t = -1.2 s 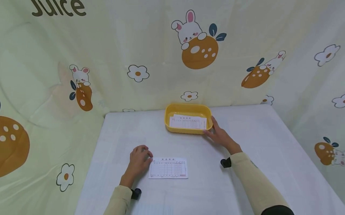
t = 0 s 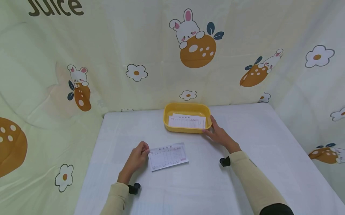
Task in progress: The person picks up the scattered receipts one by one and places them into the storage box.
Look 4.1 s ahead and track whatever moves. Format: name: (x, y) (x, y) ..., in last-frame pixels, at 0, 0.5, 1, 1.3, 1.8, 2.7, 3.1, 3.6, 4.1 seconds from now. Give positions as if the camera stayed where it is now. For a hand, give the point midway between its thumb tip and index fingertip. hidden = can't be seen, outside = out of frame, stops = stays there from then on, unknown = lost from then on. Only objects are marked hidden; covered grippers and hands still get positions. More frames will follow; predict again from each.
white paper receipt: (168, 156) (169, 153) (170, 142) (173, 135) (183, 124) (190, 113) (190, 113) (188, 120) (187, 123)
left hand: (155, 148) (155, 144) (157, 132) (160, 126) (170, 114) (179, 105) (179, 106) (181, 110) (179, 108)

